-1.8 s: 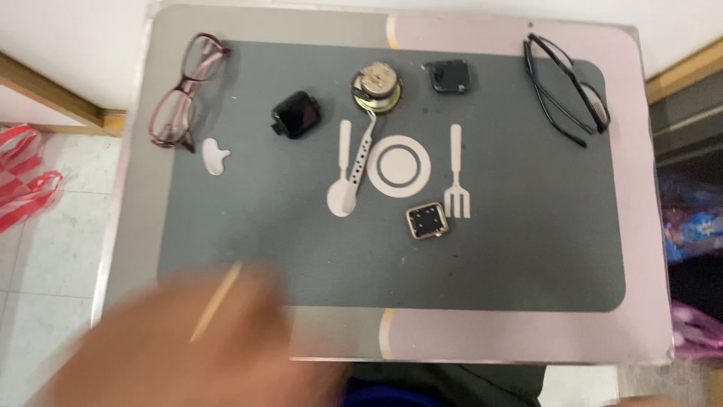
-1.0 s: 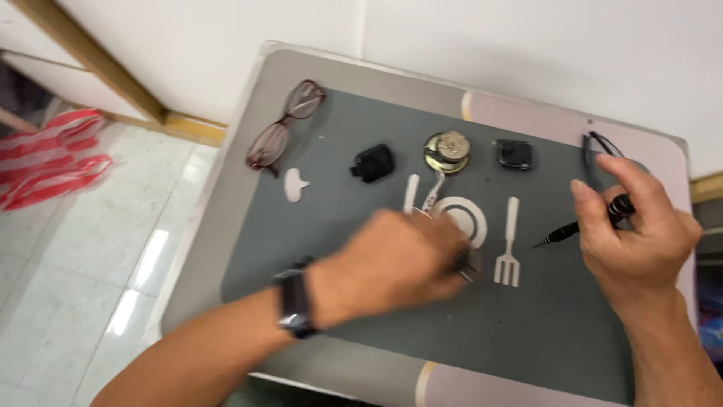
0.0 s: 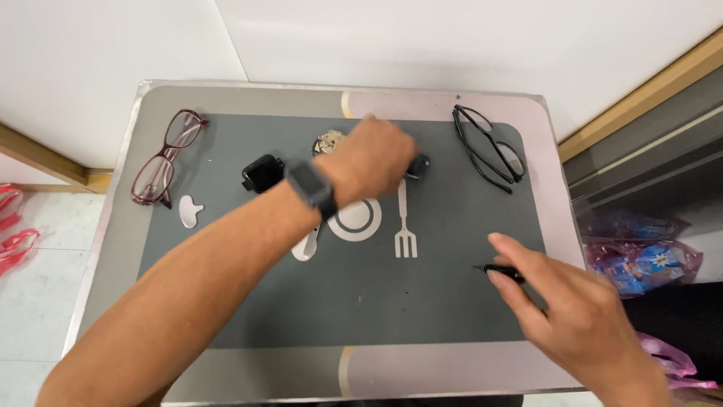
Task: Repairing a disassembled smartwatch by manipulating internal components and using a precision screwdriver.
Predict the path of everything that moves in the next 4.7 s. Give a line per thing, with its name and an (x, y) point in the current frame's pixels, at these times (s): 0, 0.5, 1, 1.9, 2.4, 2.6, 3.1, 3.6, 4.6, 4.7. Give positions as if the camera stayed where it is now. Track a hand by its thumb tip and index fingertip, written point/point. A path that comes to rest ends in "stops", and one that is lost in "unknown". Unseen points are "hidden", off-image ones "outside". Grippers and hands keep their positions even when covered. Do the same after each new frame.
black open smartwatch body: (416, 166) (436, 188) (376, 256) (373, 260) (370, 254) (372, 255) (371, 261) (376, 264) (374, 263) (371, 260)
black precision screwdriver: (514, 272) (522, 256) (443, 159) (438, 158) (437, 160) (438, 160) (441, 156) (367, 97) (409, 130) (436, 173)
left hand: (387, 159)/(386, 176) (421, 199)/(428, 190) (374, 283)/(380, 224) (364, 280)/(374, 239) (366, 273)/(372, 234) (379, 285)/(354, 243) (371, 281)/(385, 238) (377, 285)/(356, 255) (371, 293)/(356, 256) (372, 264)/(353, 232)
right hand: (497, 277)/(496, 240) (508, 258)/(506, 225) (434, 143)/(430, 109) (435, 147)/(430, 115) (434, 149)/(424, 121) (433, 150)/(422, 121) (434, 144)/(425, 109) (358, 82)/(351, 35) (397, 115)/(412, 63) (430, 149)/(452, 105)

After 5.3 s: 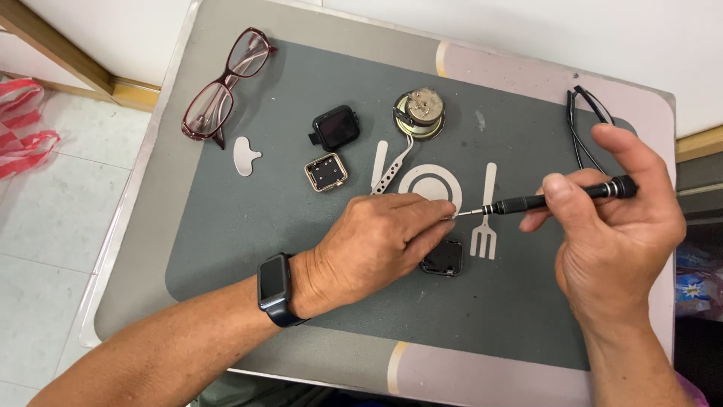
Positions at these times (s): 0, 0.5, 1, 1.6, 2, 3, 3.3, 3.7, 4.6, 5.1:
black precision screwdriver: (542, 200) (555, 224) (560, 231) (542, 236) (566, 237) (523, 250) (523, 253) (522, 251) (514, 248) (509, 251)
left hand: (450, 225)/(452, 206) (451, 223)/(456, 205) (450, 225)/(457, 206) (445, 221)/(450, 203) (436, 266)/(428, 191) (439, 281)/(441, 238) stops
right hand: (551, 176)/(595, 132) (559, 204)/(624, 170) (560, 210)/(628, 183) (530, 224)/(599, 197) (559, 212)/(613, 184) (508, 222)/(516, 209) (509, 224)/(513, 212) (504, 223)/(508, 209) (499, 230)/(503, 204) (494, 239)/(497, 212)

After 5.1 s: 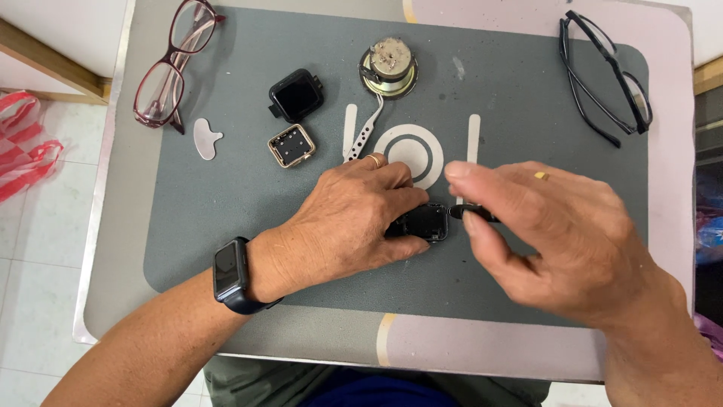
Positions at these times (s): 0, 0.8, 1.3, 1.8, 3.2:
black open smartwatch body: (426, 223) (418, 209) stops
black precision screwdriver: (482, 211) (475, 178) (471, 203) (479, 184) (480, 201)
left hand: (424, 248)/(420, 205) (418, 232)/(404, 199) stops
right hand: (469, 200)/(462, 170) (441, 170)/(458, 168) (445, 186)/(410, 164) (441, 168)/(441, 172) (450, 184)/(402, 158)

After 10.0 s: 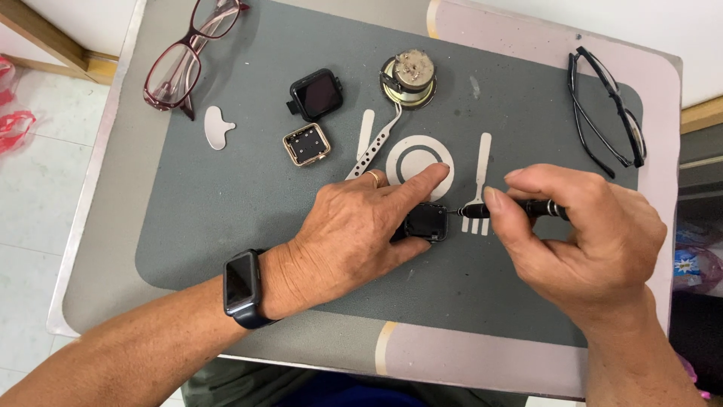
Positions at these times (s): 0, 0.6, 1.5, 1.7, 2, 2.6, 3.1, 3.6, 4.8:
black precision screwdriver: (511, 209) (502, 212) (495, 214) (485, 209) (476, 208) (484, 209) (465, 216) (473, 215) (488, 215)
left hand: (421, 243)/(440, 169) (423, 243)/(441, 171) (414, 244)/(438, 177) (414, 243)/(438, 180) (417, 242)/(438, 180) (420, 239)/(442, 180) (417, 241)/(442, 179) (412, 240)/(441, 175) (402, 239)/(440, 176)
right hand: (498, 182)/(522, 179) (486, 192)/(497, 187) (474, 219)/(494, 220) (485, 224)/(462, 198) (477, 222)/(454, 198) (477, 221)/(455, 195) (474, 237)/(448, 201) (482, 221)/(448, 197) (470, 217)/(438, 190)

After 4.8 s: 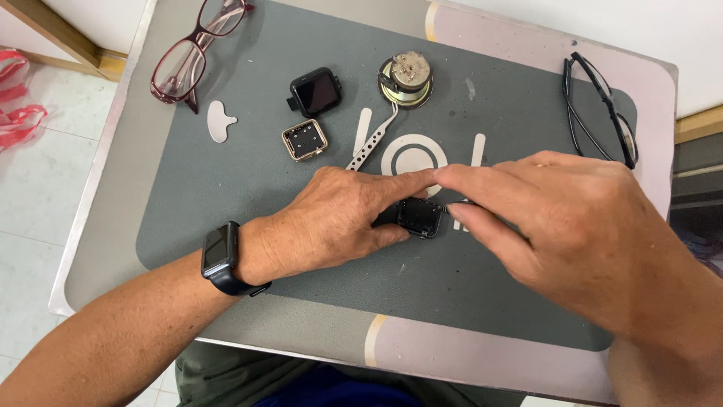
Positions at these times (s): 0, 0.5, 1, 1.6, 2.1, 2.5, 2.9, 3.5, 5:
black precision screwdriver: (480, 208) (459, 215) (470, 207) (489, 207) (489, 208) (490, 210) (472, 202) (492, 208) (473, 209)
left hand: (400, 234)/(438, 173) (412, 237)/(422, 190) (418, 239)/(411, 202) (411, 235)/(411, 204) (411, 237)/(415, 198) (412, 236)/(415, 198) (418, 237)/(407, 204) (419, 236)/(411, 204) (411, 239)/(415, 203)
right hand: (463, 209)/(433, 183) (466, 217)/(431, 190) (468, 211)/(439, 182) (461, 208)/(437, 182) (455, 209)/(418, 180) (458, 201)/(437, 171) (468, 204)/(436, 175) (460, 204)/(439, 173) (461, 222)/(438, 163)

